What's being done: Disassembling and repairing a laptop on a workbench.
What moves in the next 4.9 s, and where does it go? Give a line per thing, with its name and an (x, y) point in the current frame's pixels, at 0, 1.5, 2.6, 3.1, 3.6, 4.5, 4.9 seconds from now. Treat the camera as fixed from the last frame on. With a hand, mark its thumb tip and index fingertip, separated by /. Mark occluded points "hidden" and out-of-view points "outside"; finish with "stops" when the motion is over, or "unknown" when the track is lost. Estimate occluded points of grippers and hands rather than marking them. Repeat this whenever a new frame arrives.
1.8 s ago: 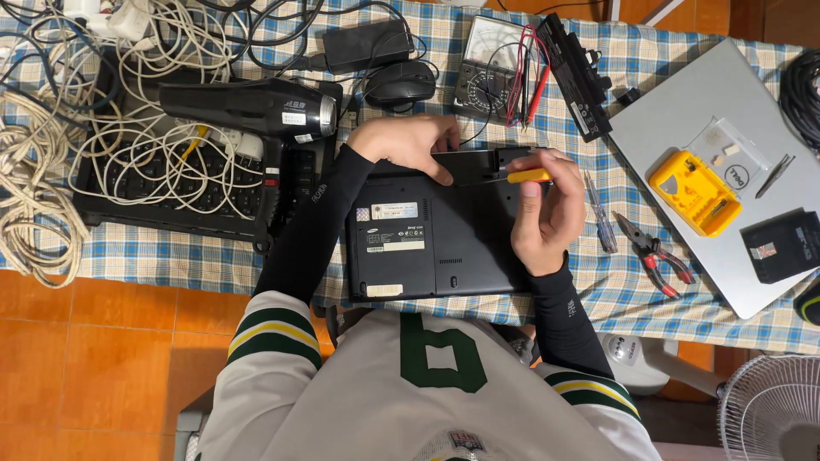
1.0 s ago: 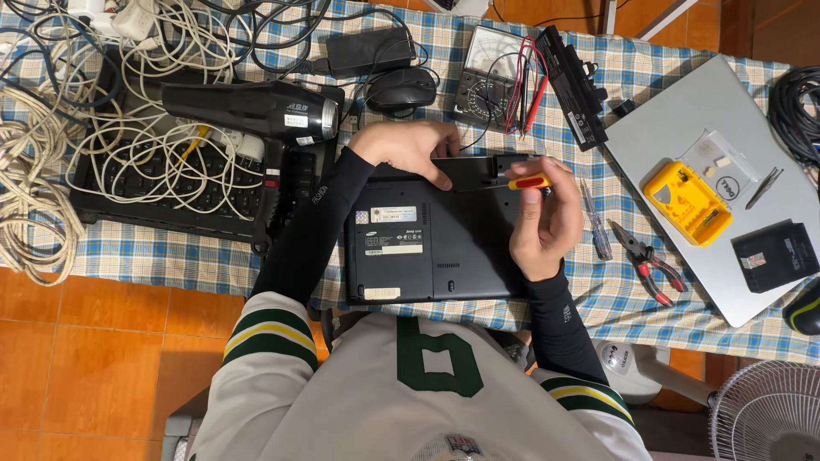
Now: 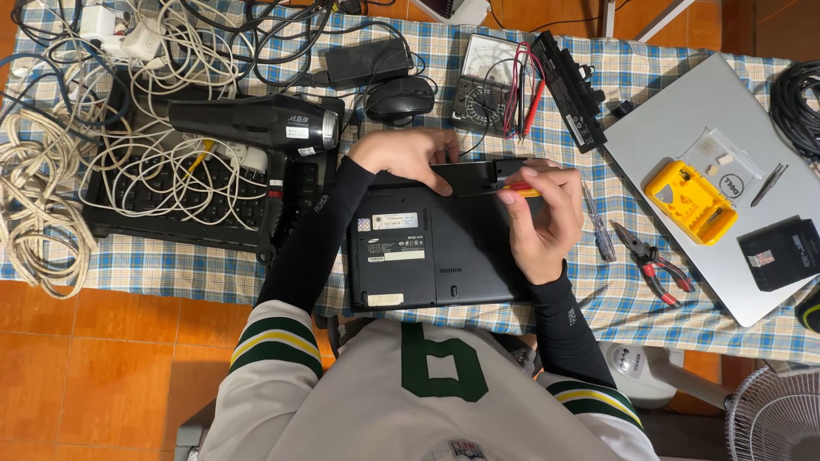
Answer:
small yellow and red screwdriver: (511, 192) (512, 192) (514, 196) (509, 205) (504, 212) (465, 178) (466, 180)
right hand: (501, 191)/(524, 171) (500, 193)/(523, 175) (501, 196)/(524, 176) (492, 206)/(520, 183) (485, 217)/(516, 193) (453, 190)/(453, 167) (452, 192)/(454, 170)

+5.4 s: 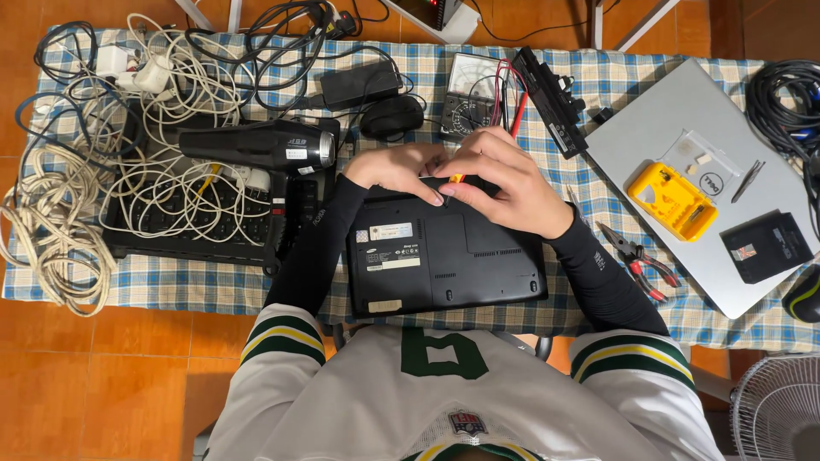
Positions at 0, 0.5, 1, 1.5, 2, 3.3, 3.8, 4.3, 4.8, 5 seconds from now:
left hand: (437, 205)/(441, 171) (438, 204)/(438, 171) (435, 205)/(438, 188) (438, 198)/(435, 191) (438, 202)/(437, 190) (438, 206)/(437, 193) (438, 205)/(437, 190) (439, 203)/(438, 182) (437, 204)/(434, 183) (438, 205)/(438, 191)
right hand: (444, 196)/(441, 174) (449, 192)/(444, 170) (451, 200)/(446, 180) (455, 187)/(449, 166) (463, 176)/(454, 162) (450, 190)/(439, 164) (442, 197)/(429, 166) (441, 193)/(431, 164) (442, 193)/(430, 164) (439, 202)/(426, 165)

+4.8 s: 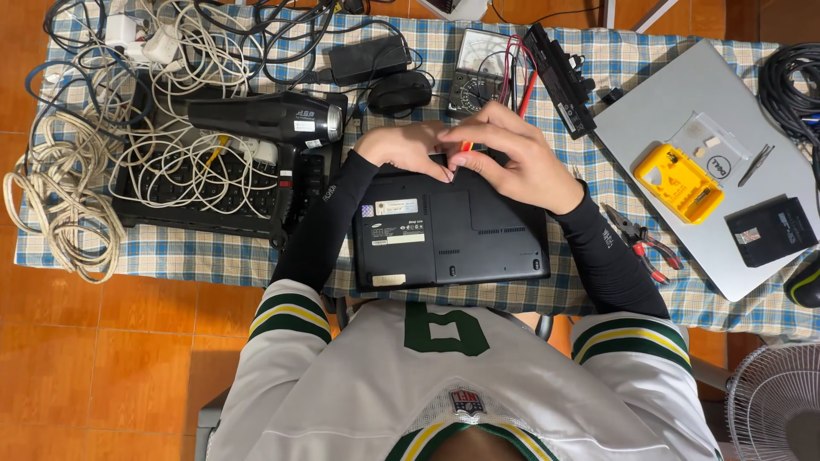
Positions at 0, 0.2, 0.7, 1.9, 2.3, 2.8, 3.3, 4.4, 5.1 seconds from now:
left hand: (448, 182)/(445, 160) (449, 182)/(449, 168) (450, 184)/(445, 169) (446, 179)/(444, 167) (446, 178)/(446, 169) (442, 184)/(442, 177) (440, 187)/(440, 180) (440, 181)/(437, 173) (444, 183)/(443, 162)
right hand: (457, 166)/(446, 135) (455, 175)/(443, 135) (460, 171)/(449, 144) (468, 155)/(460, 126) (476, 147)/(466, 127) (463, 172)/(450, 143) (466, 170)/(452, 145) (473, 171)/(455, 145) (482, 172)/(452, 141)

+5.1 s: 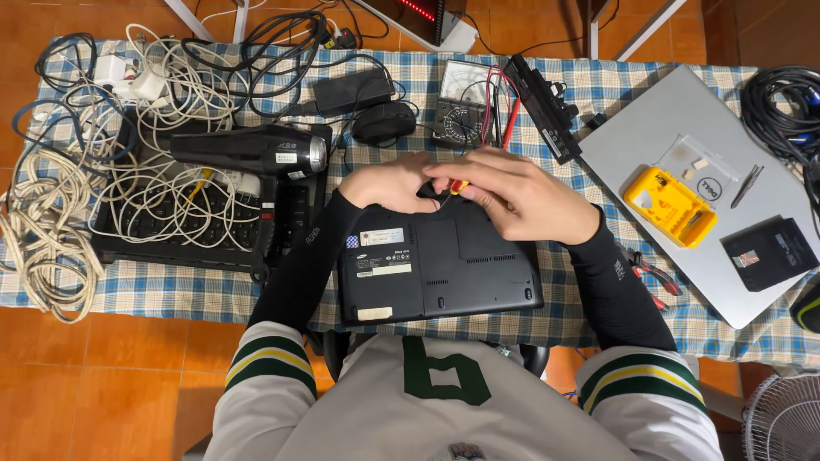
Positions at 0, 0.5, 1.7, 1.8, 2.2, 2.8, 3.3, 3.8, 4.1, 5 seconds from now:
right hand: (464, 199)/(432, 171) (456, 207)/(432, 184) (466, 197)/(437, 167) (461, 206)/(437, 176) (462, 208)/(439, 184) (464, 207)/(440, 191) (474, 201)/(448, 189) (469, 199)/(442, 180) (469, 198)/(442, 183) (456, 203)/(435, 184)

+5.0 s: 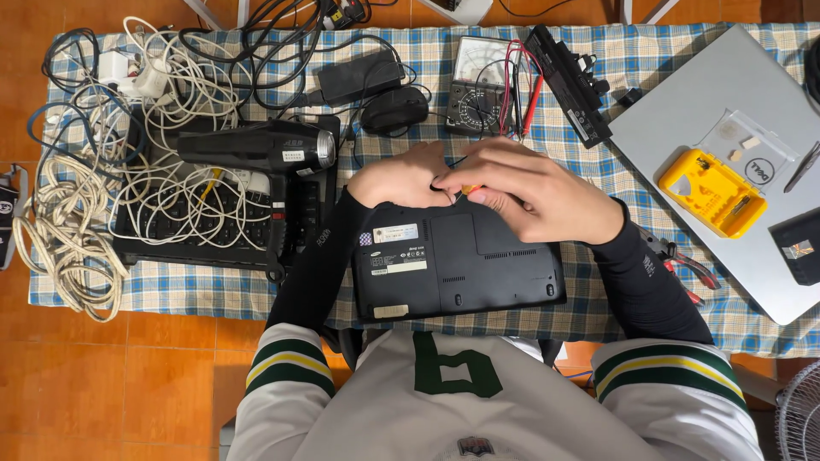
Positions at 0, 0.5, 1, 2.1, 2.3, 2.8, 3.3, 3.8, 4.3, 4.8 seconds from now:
small yellow and red screwdriver: (468, 191) (465, 196) (463, 201) (461, 185) (466, 179) (465, 184) (469, 189) (462, 197) (478, 180) (486, 193)
right hand: (470, 204)/(447, 186) (467, 212)/(444, 194) (465, 221)/(444, 196) (466, 187)/(458, 174) (465, 187)/(455, 168) (462, 200)/(453, 176) (469, 201)/(458, 181) (468, 200)/(456, 183) (477, 185)/(458, 169) (487, 198)/(464, 177)

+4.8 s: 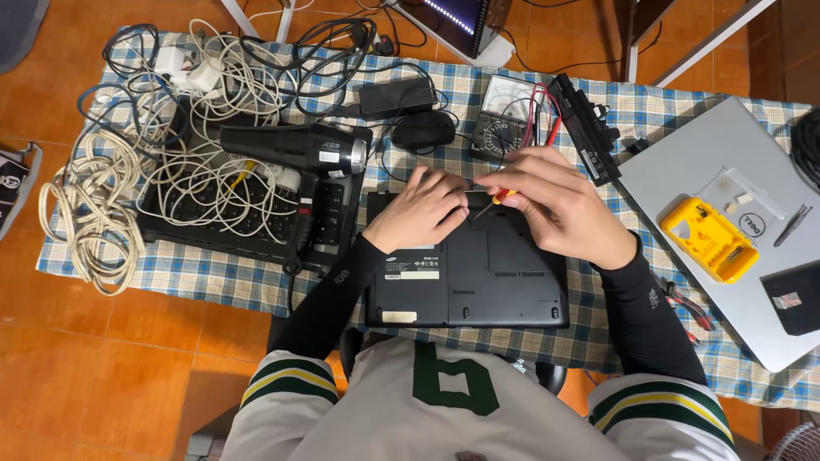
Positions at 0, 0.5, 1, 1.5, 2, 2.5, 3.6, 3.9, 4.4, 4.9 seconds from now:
left hand: (464, 216)/(457, 207) (468, 211)/(465, 201) (469, 214)/(465, 200) (469, 212)/(473, 193) (469, 212)/(466, 201) (465, 213)/(467, 196) (468, 216)/(465, 204) stops
right hand: (500, 203)/(481, 180) (489, 199)/(468, 181) (503, 198)/(478, 179) (499, 206)/(473, 185) (492, 215)/(473, 190) (484, 215)/(470, 185) (486, 210)/(469, 180) (494, 201)/(474, 175) stops

